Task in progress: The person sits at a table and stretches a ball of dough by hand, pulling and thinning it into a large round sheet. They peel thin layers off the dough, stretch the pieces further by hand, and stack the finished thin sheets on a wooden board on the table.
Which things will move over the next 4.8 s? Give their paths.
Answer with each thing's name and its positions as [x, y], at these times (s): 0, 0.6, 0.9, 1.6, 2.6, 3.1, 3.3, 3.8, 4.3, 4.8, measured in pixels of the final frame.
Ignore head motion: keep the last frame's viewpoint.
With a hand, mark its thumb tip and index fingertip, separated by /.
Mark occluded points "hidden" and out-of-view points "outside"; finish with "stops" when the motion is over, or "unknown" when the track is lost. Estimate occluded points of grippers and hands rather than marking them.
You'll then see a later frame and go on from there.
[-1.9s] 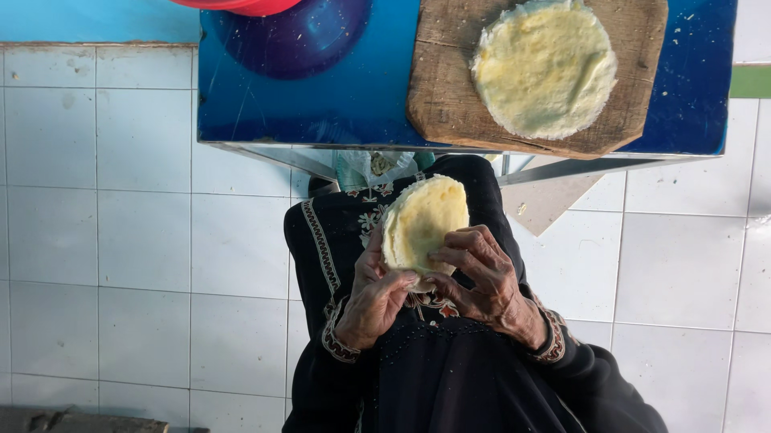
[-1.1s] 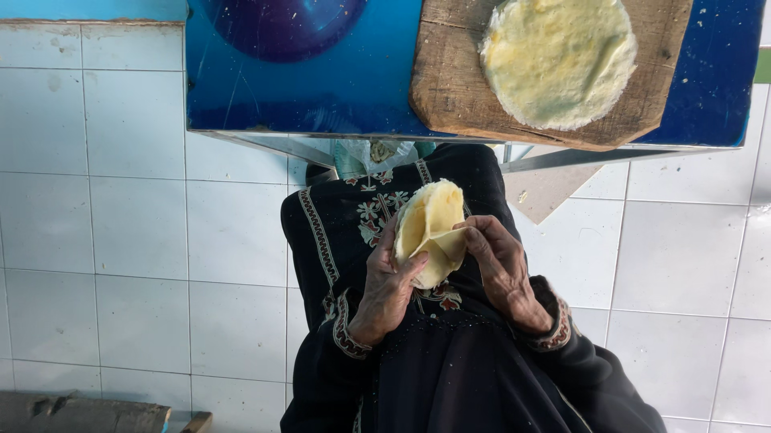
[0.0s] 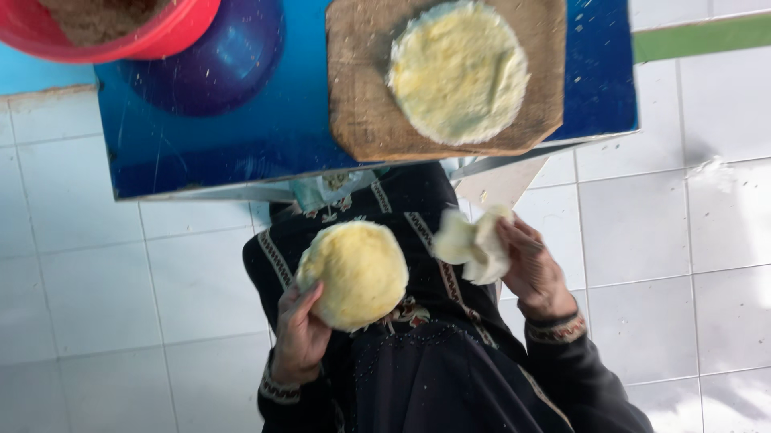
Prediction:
stack of round yellow dough sheets: [353, 274] [350, 271] [355, 269] [372, 244] [385, 252] [399, 250] [391, 255] [393, 256] [415, 269] [409, 257]
thin round dough sheet: [475, 243] [460, 53] [458, 55] [464, 85] stops
left hand: [316, 283]/[322, 258] [317, 278]/[323, 252] [323, 276]/[329, 248] [372, 286]/[352, 221] [386, 277]/[370, 232] [403, 280]/[385, 240] [383, 273]/[381, 242] [381, 275]/[379, 249] [390, 276]/[396, 247] [387, 265]/[401, 245]
right hand: [509, 224]/[493, 210] [453, 108]/[443, 79] [442, 116]/[434, 86] [389, 294]/[378, 268] [402, 286]/[402, 269] [414, 278]/[405, 264] [414, 278]/[408, 275] [407, 270]/[410, 249] [426, 270]/[428, 226] [403, 281]/[411, 260]

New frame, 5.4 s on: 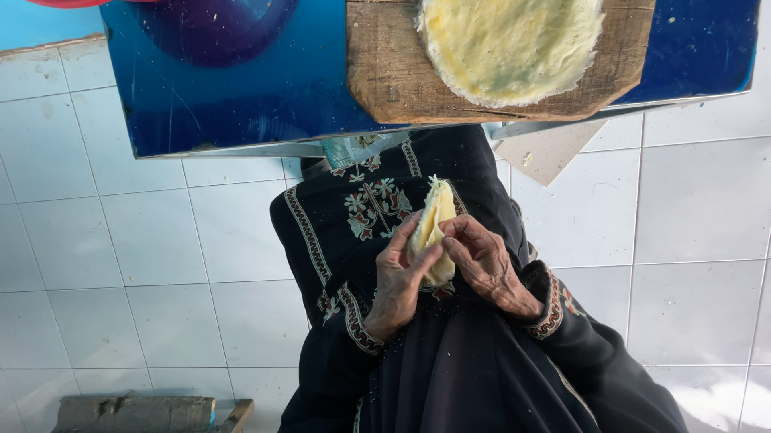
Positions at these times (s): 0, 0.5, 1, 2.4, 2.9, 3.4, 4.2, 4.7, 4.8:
stack of round yellow dough sheets: [434, 231] [434, 227] [435, 227] [409, 223] [411, 218] [387, 217] [354, 212] stops
thin round dough sheet: hidden hidden hidden [431, 225] [431, 223] [434, 208] [490, 214] outside outside
left hand: [425, 243]/[428, 215] [418, 244]/[419, 216] [432, 247]/[424, 216] [394, 226]/[398, 216] [403, 231]/[400, 219] [367, 223]/[372, 205] [326, 228]/[320, 209] [326, 225]/[328, 210] [325, 224]/[328, 210]
right hand: [447, 243]/[442, 237] [442, 244]/[438, 232] [443, 240]/[438, 234] [451, 225]/[447, 223] [442, 221]/[434, 217] [453, 208]/[446, 205] [526, 210]/[516, 200] outside [508, 3]/outside

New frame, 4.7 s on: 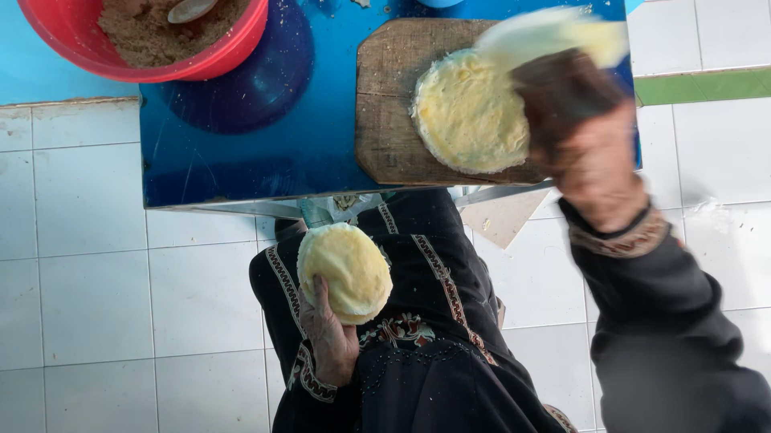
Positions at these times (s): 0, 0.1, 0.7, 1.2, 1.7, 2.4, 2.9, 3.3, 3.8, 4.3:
stack of round yellow dough sheets: [345, 272] [344, 273] [349, 272] [377, 259] [387, 270] [393, 270] stops
thin round dough sheet: [552, 41] [488, 75] [475, 94] [477, 122] stops
left hand: [316, 282]/[314, 269] [315, 280]/[314, 269] [323, 276]/[327, 264] [368, 291]/[348, 256] [385, 292]/[380, 260] [383, 295]/[390, 264] [389, 296]/[391, 270] [389, 296]/[395, 286] [389, 294]/[396, 287] [385, 294]/[390, 282]
right hand: [523, 103]/[521, 87] [477, 109]/[475, 99] [456, 150]/[451, 132] [385, 316]/[382, 282] [401, 301]/[398, 290] [394, 314]/[396, 293] [400, 293]/[403, 279] [405, 290]/[402, 284] stops

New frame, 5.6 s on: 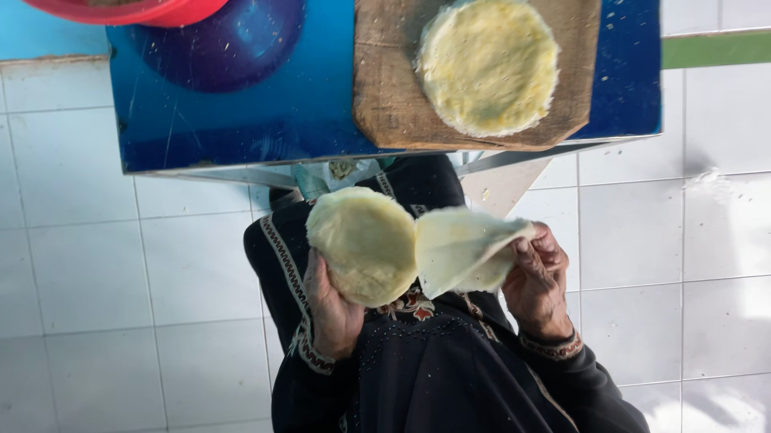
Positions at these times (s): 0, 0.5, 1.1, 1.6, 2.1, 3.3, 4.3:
stack of round yellow dough sheets: [363, 245] [352, 252] [360, 251] [369, 244] [392, 232] [386, 255] [364, 261]
thin round dough sheet: [467, 249] [665, 66] [492, 37] [491, 62] stops
thin round dough sheet: hidden hidden hidden hidden [399, 238] [436, 240] outside
left hand: [316, 255]/[329, 228] [302, 254]/[318, 230] [314, 252]/[331, 240] [322, 248]/[338, 233] [372, 253]/[377, 222] [371, 265]/[371, 233] [344, 265]/[345, 240]
right hand: [523, 242]/[516, 231] [734, 65]/[730, 47] [486, 89]/[478, 68] [467, 170]/[464, 144] [402, 258]/[406, 240] [461, 224]/[445, 213] [560, 63]/[546, 44]

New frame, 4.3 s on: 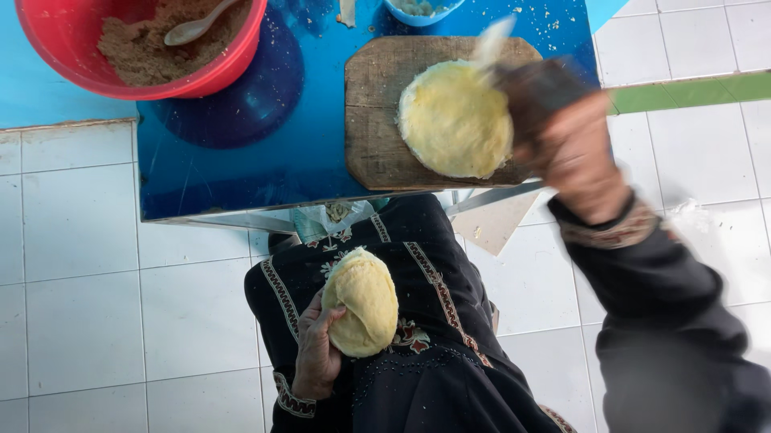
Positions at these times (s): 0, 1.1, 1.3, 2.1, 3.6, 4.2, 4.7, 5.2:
stack of round yellow dough sheets: [360, 302] [390, 274] [394, 272] [384, 282] [377, 284] [362, 283] [352, 289] [346, 293]
thin round dough sheet: [494, 46] [462, 125] stops
thin round dough sheet: hidden hidden hidden [394, 285] [411, 272] [419, 265] [452, 273] [625, 132]
left hand: [342, 306]/[342, 282] [380, 299]/[374, 259] [386, 300]/[378, 264] [365, 290]/[371, 270] [368, 290]/[364, 271] [367, 306]/[361, 284] [311, 299]/[317, 275] [316, 300]/[319, 277]
right hand: [514, 123]/[500, 109] [419, 275]/[414, 235] [421, 264]/[424, 235] [397, 305]/[397, 280] [431, 262]/[421, 261] [436, 260]/[428, 253] [486, 258]/[475, 245] [647, 133]/[646, 123]

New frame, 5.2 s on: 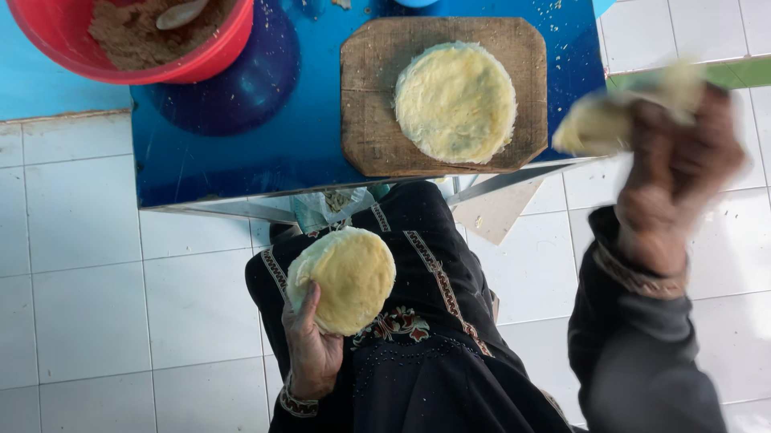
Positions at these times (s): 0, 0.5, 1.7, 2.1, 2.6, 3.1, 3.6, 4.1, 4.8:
stack of round yellow dough sheets: [342, 280] [347, 277] [361, 273] [366, 265] [366, 261] [369, 264] [374, 264] stops
thin round dough sheet: [620, 117] [460, 89] [447, 107] stops
left hand: [312, 287]/[315, 265] [315, 282]/[321, 264] [329, 279]/[333, 254] [331, 272]/[337, 246] [357, 274]/[358, 256] [357, 279]/[356, 261] [359, 285]/[359, 266] [379, 279]/[367, 257] [356, 287]/[353, 263]
right hand: [644, 118]/[643, 107] [438, 152]/[436, 118] [436, 80]/[428, 71] [449, 176]/[427, 171] [373, 293]/[378, 257] [391, 287]/[386, 270] [409, 277]/[394, 270] [404, 289]/[396, 275] [418, 266]/[411, 261]

